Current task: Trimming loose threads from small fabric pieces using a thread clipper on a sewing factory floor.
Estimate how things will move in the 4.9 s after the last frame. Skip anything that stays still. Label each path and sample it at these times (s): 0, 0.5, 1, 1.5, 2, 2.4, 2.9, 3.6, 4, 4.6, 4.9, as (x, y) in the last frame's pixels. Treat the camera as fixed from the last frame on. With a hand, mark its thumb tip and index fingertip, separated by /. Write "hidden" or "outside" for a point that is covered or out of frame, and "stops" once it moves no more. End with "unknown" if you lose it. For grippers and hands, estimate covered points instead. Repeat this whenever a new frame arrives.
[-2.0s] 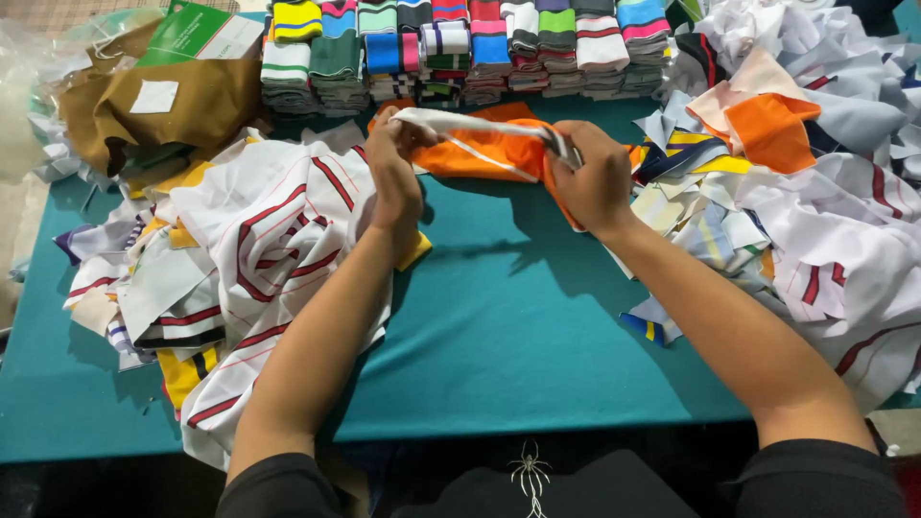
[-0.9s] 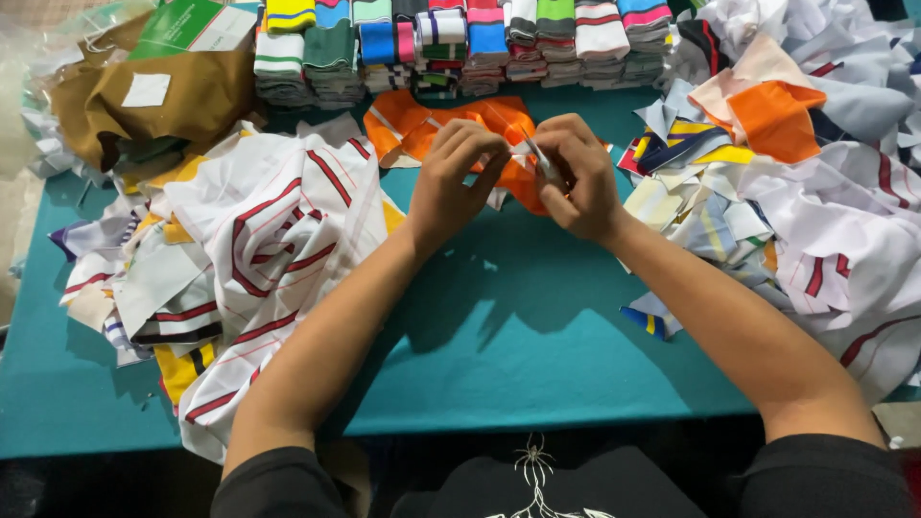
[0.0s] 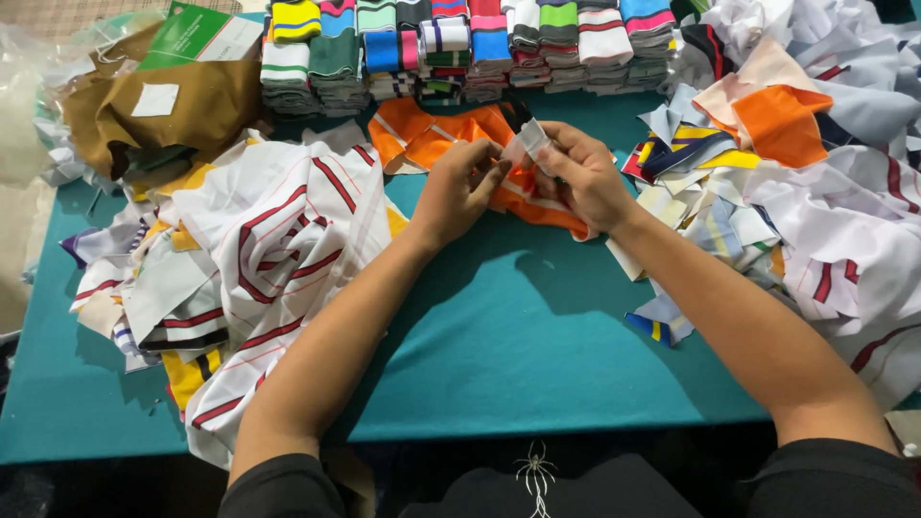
white-handled thread clipper: (528, 132) (520, 144) (533, 140) (541, 131) (530, 148) (529, 144) (522, 143) (534, 140) (532, 141) (519, 152) (523, 147)
left hand: (507, 165)/(507, 160) (503, 170)/(508, 167) (521, 174)/(513, 178) (509, 176)/(507, 189) (508, 165)/(510, 146) (503, 165)/(507, 158) (509, 160)/(510, 168) stops
right hand: (545, 149)/(528, 132) (526, 164)/(523, 141) (537, 148)/(529, 152) (541, 144)/(539, 135) (524, 165)/(524, 149) (518, 163)/(526, 147) (525, 157)/(520, 139) (544, 141)/(525, 161) (520, 160)/(533, 143) (517, 173)/(519, 148) (524, 164)/(527, 146)

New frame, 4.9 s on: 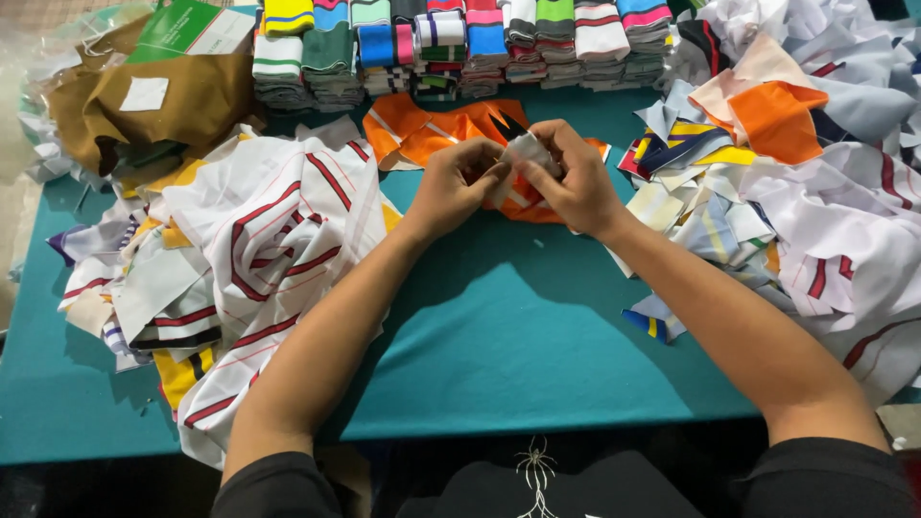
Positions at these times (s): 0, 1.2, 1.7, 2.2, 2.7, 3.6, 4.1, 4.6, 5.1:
orange fabric piece with white stripes: (478, 147) (482, 146) (487, 148) (464, 144) (478, 147) (538, 148) (561, 176) (487, 179) (493, 158)
white-handled thread clipper: (522, 142) (518, 143) (552, 125) (556, 132) (554, 158) (680, 63) (782, 5) (584, 168) (551, 179)
left hand: (510, 167)/(512, 161) (512, 161)/(518, 152) (511, 163)/(511, 147) (442, 119)/(463, 137) (485, 139)/(489, 142) (486, 199)/(471, 177) (466, 138)/(466, 161) (455, 167)/(401, 208) (431, 121)/(402, 134)
right hand: (523, 160)/(526, 142) (531, 143)/(508, 139) (547, 132)/(549, 119) (554, 137)/(550, 122) (516, 163)/(530, 174) (621, 83)/(633, 94) outside/(762, 42) (571, 196)/(601, 198) (603, 103)/(644, 67)

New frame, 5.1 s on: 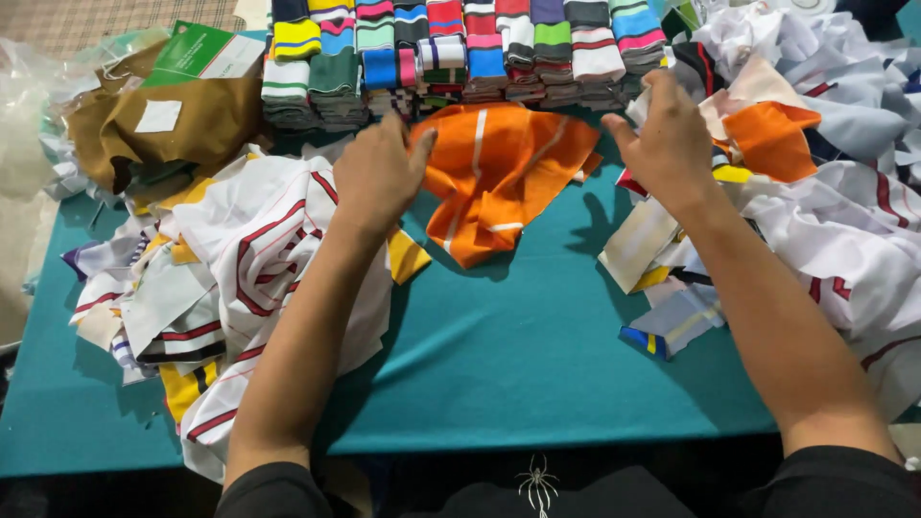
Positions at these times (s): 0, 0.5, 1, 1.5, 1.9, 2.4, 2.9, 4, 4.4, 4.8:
orange fabric piece with white stripes: (497, 173) (498, 154) (493, 156) (485, 165) (489, 157) (495, 159) (492, 151) (508, 131) (502, 141) (501, 135)
white-handled thread clipper: (553, 193) (524, 204) (605, 130) (583, 146) (576, 140) (528, 166) (519, 163) (591, 97) (532, 176) (530, 200)
left hand: (436, 137)/(408, 150) (461, 127)/(458, 142) (453, 168)/(433, 125) (457, 202)/(446, 210) (469, 168)/(464, 153) (507, 181)/(505, 149) (504, 177)/(511, 171) (442, 119)/(465, 91) (469, 166)/(484, 136) (478, 157)/(466, 121)
right hand: (604, 119)/(644, 85) (528, 206)/(519, 194) (572, 127)/(581, 109) (576, 148)/(567, 140) (551, 154)/(563, 136) (512, 183)/(515, 168) (527, 170)/(505, 155) (579, 84)/(601, 102) (533, 166)/(522, 189) (534, 173)/(521, 203)

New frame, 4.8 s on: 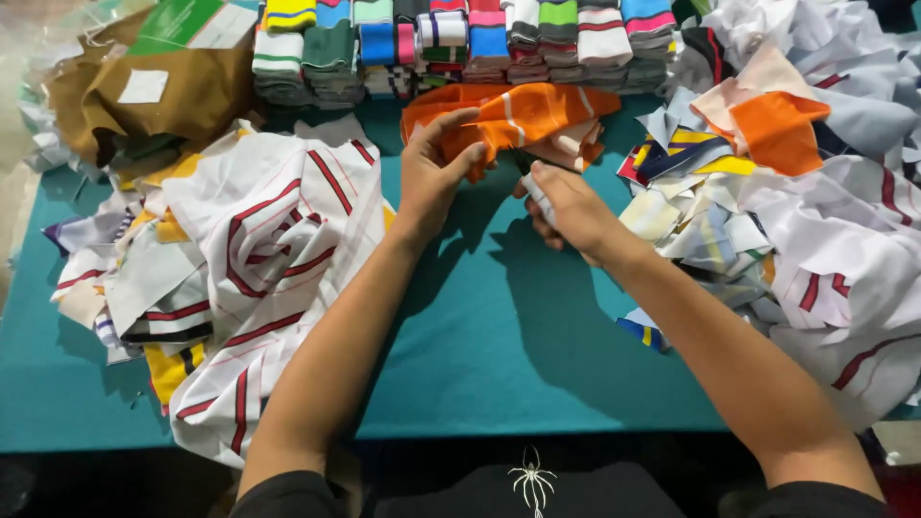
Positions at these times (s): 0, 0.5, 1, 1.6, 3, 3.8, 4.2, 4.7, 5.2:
left hand: (482, 145)/(471, 106) (489, 157)/(498, 128) (492, 150)/(488, 113) (506, 158)/(496, 110) (510, 166)/(500, 109) (509, 164)/(497, 103) (518, 170)/(508, 104) (517, 170)/(502, 97) (522, 174)/(509, 103)
right hand: (539, 163)/(524, 193) (532, 171)/(517, 215) (528, 178)/(511, 221) (533, 167)/(502, 198) (532, 165)/(516, 209) (531, 158)/(522, 211) (534, 159)/(523, 209) (537, 161)/(521, 204) (537, 158)/(526, 211)

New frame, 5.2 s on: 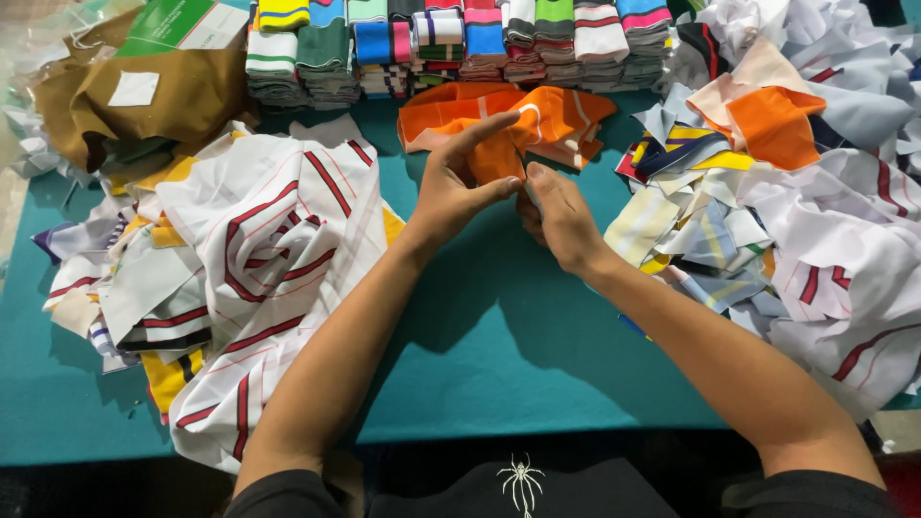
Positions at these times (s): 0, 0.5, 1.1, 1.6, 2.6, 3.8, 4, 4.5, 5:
orange fabric piece with white stripes: (508, 127) (507, 128) (506, 129) (507, 130) (509, 135) (508, 134) (504, 147) (512, 135) (517, 137)
white-handled thread clipper: (528, 184) (528, 181) (528, 181) (534, 180) (536, 178) (636, 138) (567, 144) (554, 157) (522, 190)
left hand: (521, 173)/(507, 102) (521, 177)/(507, 105) (520, 178)/(508, 107) (523, 180)/(511, 107) (522, 185)/(512, 112) (471, 130)/(466, 88) (469, 145)/(477, 102) (480, 148)/(484, 99) (499, 159)/(481, 89)
right hand: (536, 157)/(526, 210) (537, 155)/(525, 205) (538, 155)/(524, 209) (541, 155)/(532, 203) (537, 148)/(538, 201) (620, 125)/(613, 110) (543, 155)/(568, 139) (564, 130)/(545, 157) (526, 163)/(519, 208)

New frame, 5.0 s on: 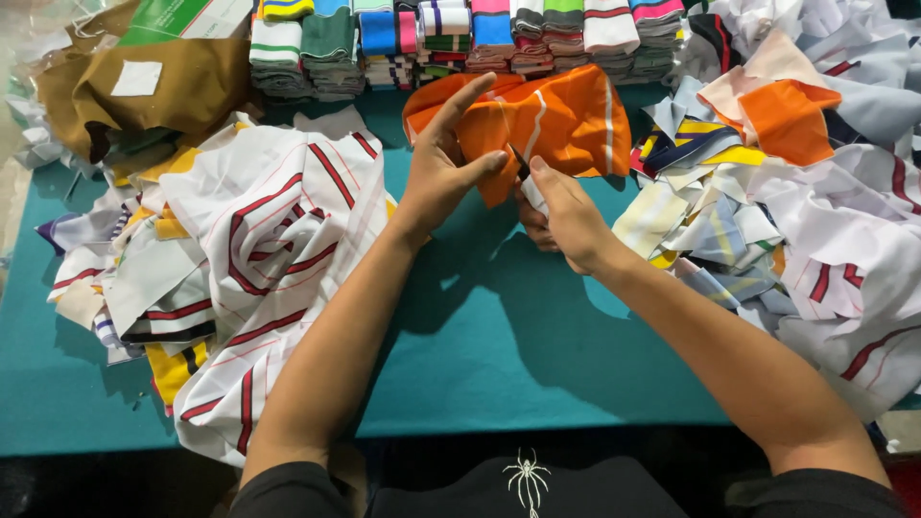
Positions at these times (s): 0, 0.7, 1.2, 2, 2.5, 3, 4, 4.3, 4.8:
white-handled thread clipper: (530, 184) (535, 177) (537, 174) (538, 175) (539, 172) (541, 171) (544, 174) (545, 176) (532, 158)
left hand: (507, 152)/(489, 80) (517, 164)/(496, 79) (523, 164)/(500, 79) (523, 167)/(500, 80) (527, 172)/(507, 81) (535, 178)/(519, 89) (538, 193)/(529, 96) (542, 194)/(534, 97) (519, 169)/(500, 82)
right hand: (534, 157)/(526, 203) (539, 149)/(538, 209) (541, 153)/(540, 198) (541, 155)/(541, 200) (542, 152)/(536, 201) (544, 149)/(541, 197) (546, 151)/(537, 185) (547, 149)/(520, 170) (541, 149)/(554, 188)

